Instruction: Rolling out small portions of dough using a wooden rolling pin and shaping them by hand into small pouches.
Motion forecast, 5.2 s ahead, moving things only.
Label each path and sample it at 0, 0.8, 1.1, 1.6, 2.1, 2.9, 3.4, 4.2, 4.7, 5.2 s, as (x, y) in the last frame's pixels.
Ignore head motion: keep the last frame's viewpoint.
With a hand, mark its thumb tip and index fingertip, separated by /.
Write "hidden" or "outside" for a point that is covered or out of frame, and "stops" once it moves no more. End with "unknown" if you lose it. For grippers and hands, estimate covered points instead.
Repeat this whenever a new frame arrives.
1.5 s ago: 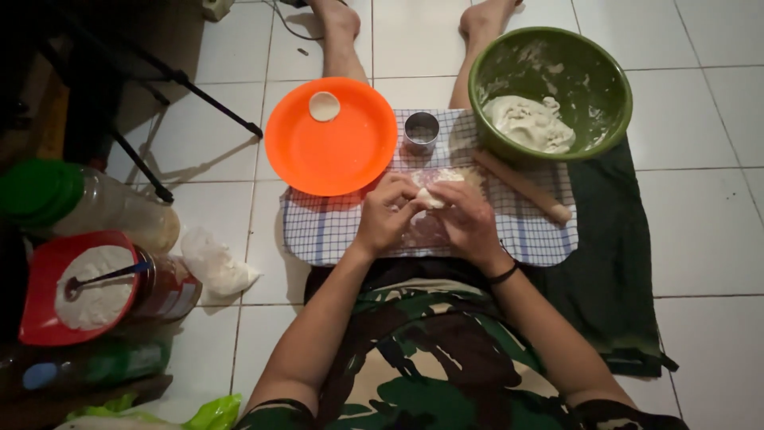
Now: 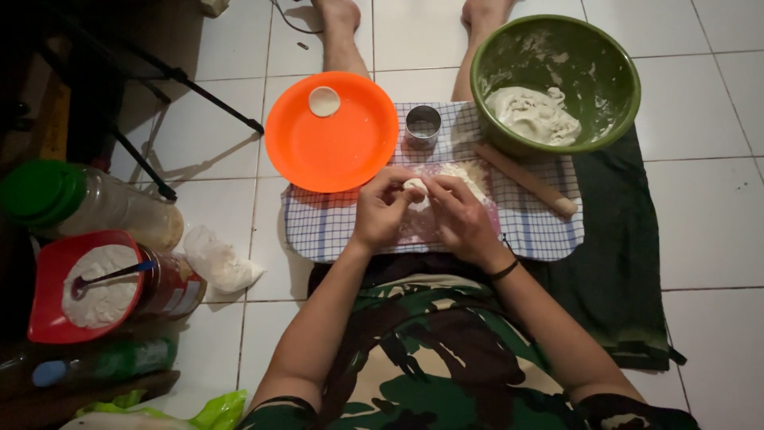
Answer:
small white dough piece: (415, 189) (419, 192) (415, 182) (416, 178) (429, 190) (429, 191) (434, 189) (438, 181) stops
left hand: (426, 190)/(422, 177) (435, 201)/(427, 176) (414, 179)/(414, 166) (429, 192)/(417, 155) (442, 204)/(434, 172) (439, 206)/(431, 177) (441, 204)/(433, 180) (426, 186)/(427, 174) (408, 173)/(417, 171) (399, 169)/(412, 167)
right hand: (434, 203)/(422, 178) (434, 201)/(423, 184) (477, 174)/(473, 162) (458, 188)/(458, 177) (460, 174)/(456, 174) (452, 187)/(448, 183) (450, 189)/(453, 186) (438, 183)/(435, 176) (428, 189)/(432, 179) (427, 185)/(427, 177)

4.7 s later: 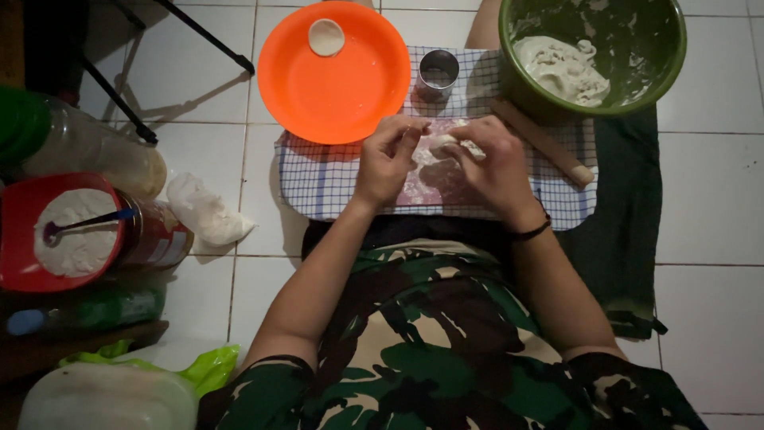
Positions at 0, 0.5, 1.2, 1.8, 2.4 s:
small white dough piece: (458, 146) (451, 143) (435, 162) (455, 155) (468, 171)
left hand: (419, 127)/(429, 125) (410, 121)/(423, 121) (414, 121)/(425, 120) (416, 125)/(427, 122) (403, 118)/(426, 120)
right hand: (439, 147)/(445, 136) (437, 142)/(439, 133) (454, 162)/(447, 151) (464, 163)/(458, 156) (458, 179)/(465, 175)

